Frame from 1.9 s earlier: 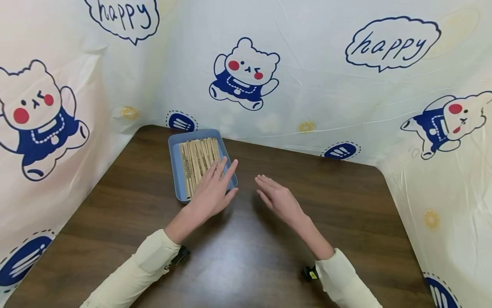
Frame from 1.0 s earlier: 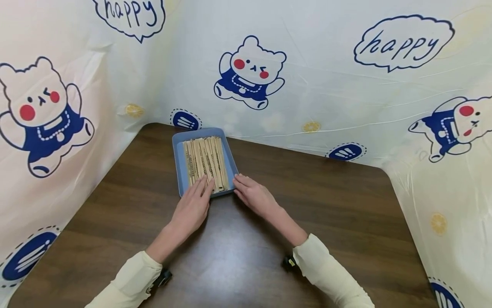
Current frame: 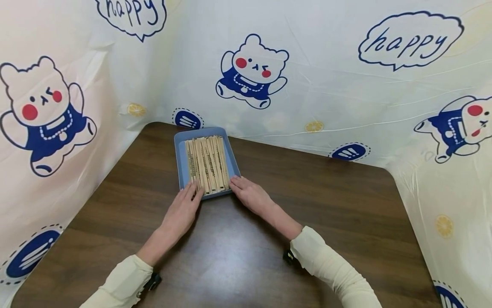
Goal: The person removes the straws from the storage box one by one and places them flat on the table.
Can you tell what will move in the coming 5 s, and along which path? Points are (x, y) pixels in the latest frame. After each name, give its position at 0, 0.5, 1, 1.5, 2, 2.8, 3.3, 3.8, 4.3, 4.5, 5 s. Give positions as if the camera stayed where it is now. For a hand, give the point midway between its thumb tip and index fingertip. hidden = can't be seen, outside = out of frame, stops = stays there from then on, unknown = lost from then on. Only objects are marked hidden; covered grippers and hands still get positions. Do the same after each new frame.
blue plastic storage tray: (207, 163) (208, 163) (215, 164) (223, 166) (233, 167) (246, 170) (253, 173) (261, 175) (267, 177) (269, 178) (273, 179)
left hand: (189, 196) (188, 196) (193, 197) (201, 199) (210, 200) (222, 202) (229, 204) (236, 206) (242, 208) (244, 209) (248, 211)
right hand: (225, 187) (225, 188) (231, 191) (238, 195) (246, 198) (258, 204) (264, 207) (271, 209) (276, 213) (278, 213) (283, 216)

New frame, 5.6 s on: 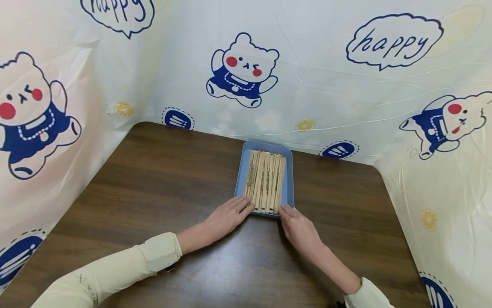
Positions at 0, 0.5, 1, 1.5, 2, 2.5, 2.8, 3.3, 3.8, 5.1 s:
paper-wrapped straw: hidden hidden hidden hidden hidden hidden hidden (273, 182) (274, 181) (315, 191)
right hand: (273, 214) (266, 189) (267, 176) (271, 174) (272, 172) (267, 179) (271, 178) (269, 180) (268, 177) (308, 183)

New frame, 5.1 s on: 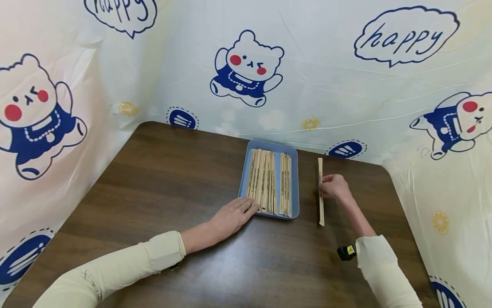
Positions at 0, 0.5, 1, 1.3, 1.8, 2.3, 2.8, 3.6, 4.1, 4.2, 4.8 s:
paper-wrapped straw: (321, 192) (330, 198) stops
right hand: (313, 184) (323, 191) (325, 193) (325, 193) (327, 189) (308, 179) (289, 173) (278, 174) (274, 175) (274, 175) (276, 181)

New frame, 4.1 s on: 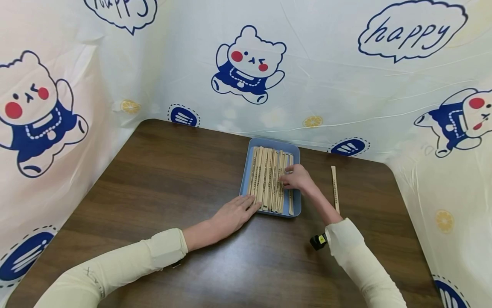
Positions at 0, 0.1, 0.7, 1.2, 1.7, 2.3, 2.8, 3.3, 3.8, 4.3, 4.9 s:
paper-wrapped straw: hidden hidden (280, 182) (281, 181) (293, 176) (310, 181) (324, 188) (336, 192) (340, 196) stops
right hand: (276, 173) (276, 173) (277, 179) (277, 177) (287, 169) (303, 173) (317, 181) (329, 188) (333, 191) stops

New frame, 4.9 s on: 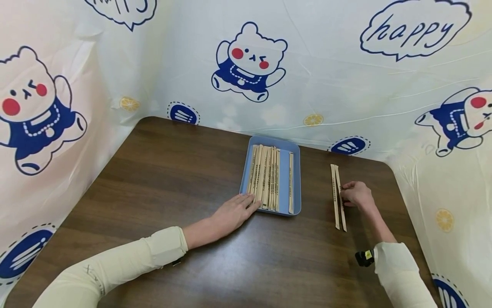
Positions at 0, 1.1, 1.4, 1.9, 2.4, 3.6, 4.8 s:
paper-wrapped straw: (291, 183) (291, 183) (291, 183) (291, 183) (288, 182) (283, 181) (311, 176)
right hand: (334, 191) (294, 172) (289, 172) (283, 172) (279, 172) (279, 178) (304, 169)

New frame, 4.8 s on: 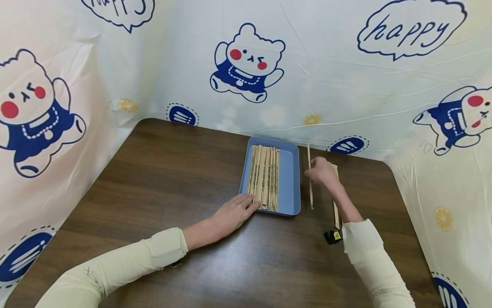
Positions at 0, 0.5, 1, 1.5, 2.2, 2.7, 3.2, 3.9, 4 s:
paper-wrapped straw: (310, 176) (329, 184) (343, 194) stops
right hand: (303, 169) (321, 178) (335, 189) (336, 193) (334, 195) (326, 182) (305, 174) (279, 169) (276, 169)

